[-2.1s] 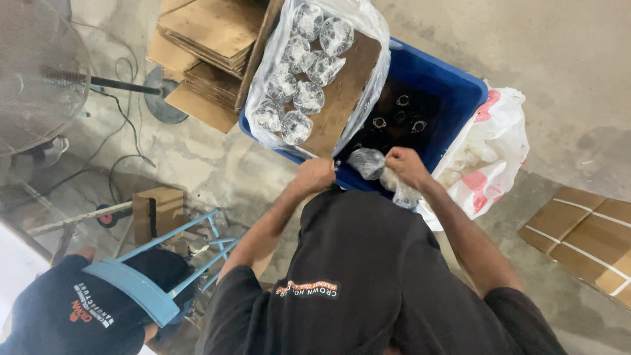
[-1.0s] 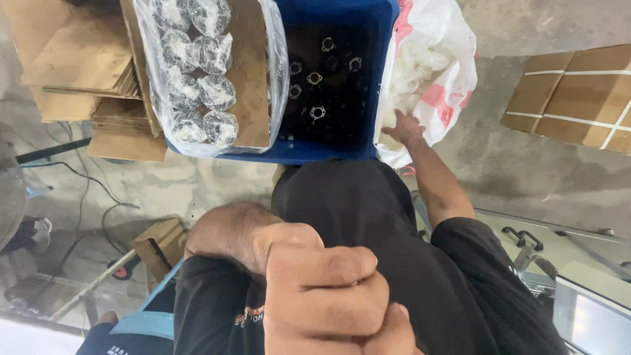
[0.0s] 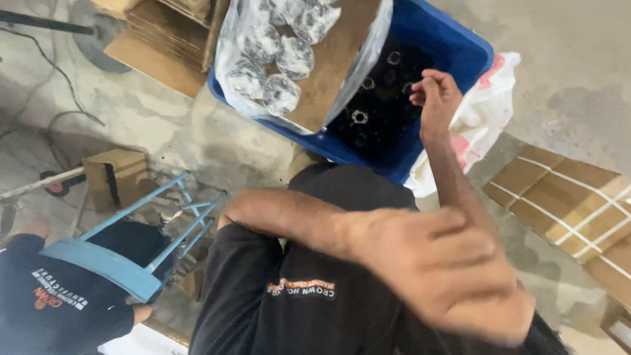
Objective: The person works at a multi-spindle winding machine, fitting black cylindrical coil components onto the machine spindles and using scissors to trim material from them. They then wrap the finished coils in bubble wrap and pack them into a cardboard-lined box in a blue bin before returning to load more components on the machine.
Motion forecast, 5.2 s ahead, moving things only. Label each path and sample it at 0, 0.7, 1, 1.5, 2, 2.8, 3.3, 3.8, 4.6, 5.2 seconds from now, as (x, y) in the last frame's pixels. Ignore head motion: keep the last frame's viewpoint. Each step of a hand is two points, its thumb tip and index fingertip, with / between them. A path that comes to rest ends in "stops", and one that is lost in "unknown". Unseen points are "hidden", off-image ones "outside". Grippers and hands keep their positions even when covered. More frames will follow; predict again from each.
plastic-wrapped black coil: (315, 20) (315, 20) (320, 5) (344, 65) (360, 102) hidden hidden hidden hidden hidden
plastic-wrapped black coil: (295, 57) (295, 57) (295, 57) (295, 57) (295, 57) (295, 57) (298, 55) (344, 96) (367, 126) hidden
crumpled clear plastic wrappers: hidden hidden hidden hidden hidden (401, 105) (394, 140) (376, 142) (390, 155) (398, 148)
left hand: (486, 284)/(479, 276) outside (335, 11)/outside (329, 38)/(322, 38) (343, 85)/(337, 82) (291, 58)/(291, 54) (295, 60)/(289, 50) (328, 82)/(329, 81) (367, 117)/(365, 120) (374, 126)/(377, 115)
right hand: (428, 78)/(425, 75) (411, 110)/(406, 107) (381, 101)/(375, 98) (381, 96)/(369, 86) (377, 93)/(377, 96) (410, 102)/(413, 103) (388, 111)/(392, 94) (362, 106)/(360, 96) (371, 125)/(373, 121) (395, 137)/(396, 141)

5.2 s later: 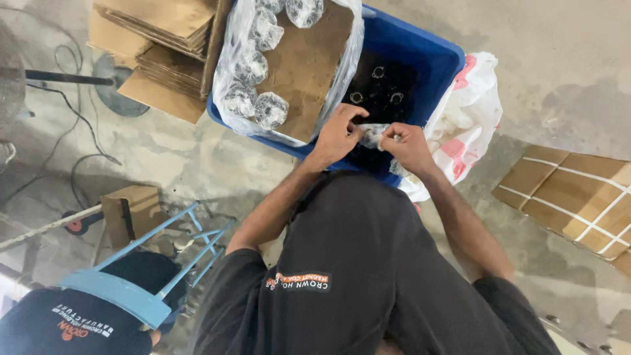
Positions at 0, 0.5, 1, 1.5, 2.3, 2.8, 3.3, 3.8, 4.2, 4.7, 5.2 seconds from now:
plastic-wrapped black coil: (270, 108) (270, 108) (268, 108) (313, 126) hidden hidden hidden hidden hidden hidden hidden
plastic-wrapped black coil: (305, 9) (305, 9) (305, 9) (305, 9) (306, 2) (318, 17) (344, 78) (365, 102) hidden hidden hidden
crumpled clear plastic wrappers: (386, 150) (382, 139) (361, 148) (346, 151) (369, 142) (387, 150) (361, 128) (377, 127) (375, 133) (402, 109) (456, 145)
left hand: (362, 132)/(363, 121) (364, 150)/(370, 145) (281, 120)/(273, 119) (298, 119)/(294, 120) (315, 2)/(302, 5) (311, 3)/(297, 10) (328, 58)/(327, 63) (358, 85)/(354, 91) (352, 127)/(353, 108) (396, 120)/(400, 100) (341, 122)/(339, 119)
right hand: (383, 140)/(384, 143) (372, 112)/(371, 117) (344, 124)/(343, 128) (330, 115)/(321, 124) (377, 141)/(377, 143) (384, 137)/(378, 138) (366, 92)/(359, 96) (369, 100)/(365, 102) (370, 122)/(374, 129) (398, 116)/(404, 98) (439, 151)/(469, 138)

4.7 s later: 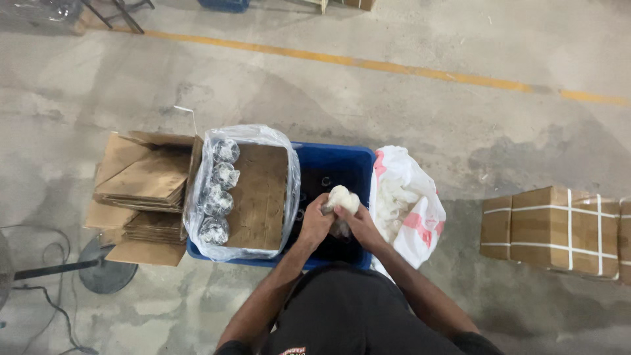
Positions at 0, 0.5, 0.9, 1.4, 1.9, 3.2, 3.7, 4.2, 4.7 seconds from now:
crumpled clear plastic wrappers: (341, 202) (403, 218) hidden hidden hidden hidden hidden hidden hidden
black cylindrical coil component: hidden hidden hidden hidden hidden hidden hidden (376, 277) outside
black cylindrical coil component: hidden hidden hidden hidden hidden hidden hidden (314, 234) (354, 230)
left hand: (340, 212)/(338, 197) (302, 229)/(301, 227) (342, 235)/(336, 216) (330, 222)/(333, 211) (318, 245)/(322, 233) (315, 219)/(304, 205) (326, 220)/(315, 212) (328, 235)/(316, 229) (361, 222)/(376, 232)
right hand: (339, 207)/(339, 194) (393, 228)/(411, 210) (355, 235)/(351, 225) (386, 223)/(386, 220) (338, 238)/(333, 233) (308, 198)/(311, 200) (319, 194)/(318, 190) (375, 268)/(370, 255) outside

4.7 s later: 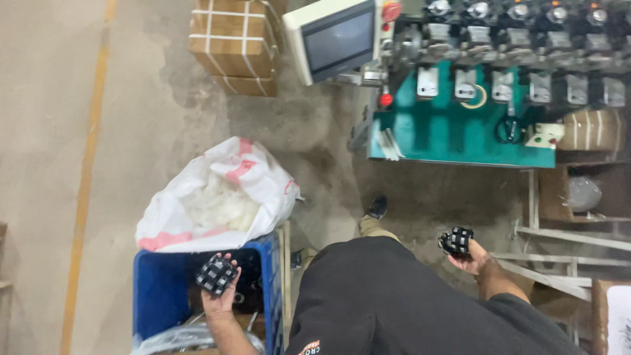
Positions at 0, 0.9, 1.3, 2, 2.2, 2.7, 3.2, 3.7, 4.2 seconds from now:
black cylindrical coil component: (456, 242) (497, 124) (487, 128) (571, 146) (589, 117) (604, 108) stops
black cylindrical coil component: hidden hidden hidden (489, 130) (489, 130) (489, 130) (489, 129) (559, 111) (567, 107)
black cylindrical coil component: (216, 274) (450, 130) (442, 135) stops
left hand: (206, 268)/(219, 248) (461, 125)/(452, 116) (428, 139)/(426, 137) (553, 135)/(549, 145) (548, 109)/(566, 116) (562, 101)/(590, 112) (480, 149)/(480, 119) (517, 100)/(544, 107) (500, 140)/(496, 123)
right hand: (450, 230)/(442, 232) (470, 123)/(492, 120) (471, 137)/(471, 147) (541, 158)/(536, 162) (554, 138)/(551, 139) (566, 138)/(559, 138) (509, 147)/(497, 148) (528, 128)/(526, 128) (528, 152)/(517, 151)

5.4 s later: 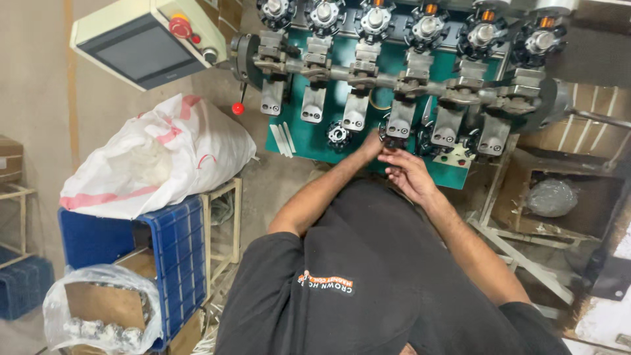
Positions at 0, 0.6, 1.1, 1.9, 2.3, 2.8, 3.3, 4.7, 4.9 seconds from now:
black cylindrical coil component: (339, 134) (350, 144) (357, 124) (344, 140) (314, 125) (314, 117) stops
black cylindrical coil component: hidden hidden hidden hidden (336, 130) (336, 130) (339, 131) (284, 111) (282, 111)
left hand: (405, 132)/(405, 132) (337, 116)/(348, 143) (349, 93)/(379, 104) (333, 115)/(349, 118) (295, 103)/(323, 107) (309, 92)/(339, 103) (356, 147)/(360, 123) (277, 84)/(305, 92) (275, 88)/(299, 92)
right hand: (390, 158)/(384, 151) (349, 146)/(347, 144) (352, 133)/(347, 130) (350, 147)/(347, 145) (317, 136)/(314, 137) (320, 145)/(315, 140) (378, 161)/(373, 160) (283, 126)/(278, 124) (305, 149)/(303, 147)

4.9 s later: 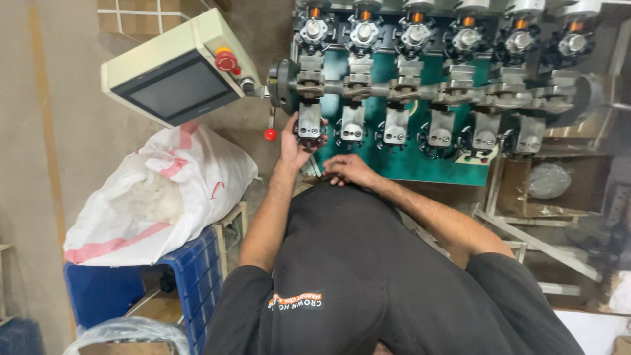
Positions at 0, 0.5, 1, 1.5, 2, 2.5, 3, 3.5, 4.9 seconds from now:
roll of masking tape: (406, 106) (384, 134) (364, 158) (308, 171) (338, 200) (331, 196) (369, 148) stops
strip of masking tape: hidden hidden hidden hidden (336, 179) (332, 161) stops
short lever with red knob: (270, 134) (270, 134) (270, 134) (270, 134) (270, 134) (270, 134) (270, 134) (260, 103) (259, 130)
left hand: (297, 110)/(322, 111) (263, 137)/(261, 140) (217, 104)/(213, 100) (294, 143)/(316, 155) (342, 170)/(340, 171) (337, 138)/(336, 133) (260, 120)/(276, 124) (264, 87)/(258, 90) (315, 159)/(319, 158)
right hand: (332, 167)/(328, 164) (383, 140)/(385, 132) (358, 167)/(363, 160) (315, 180)/(316, 174) (336, 183)/(342, 180) (337, 174)/(333, 171) (375, 175)/(380, 157) (628, 111)/outside (470, 158)/(482, 149)

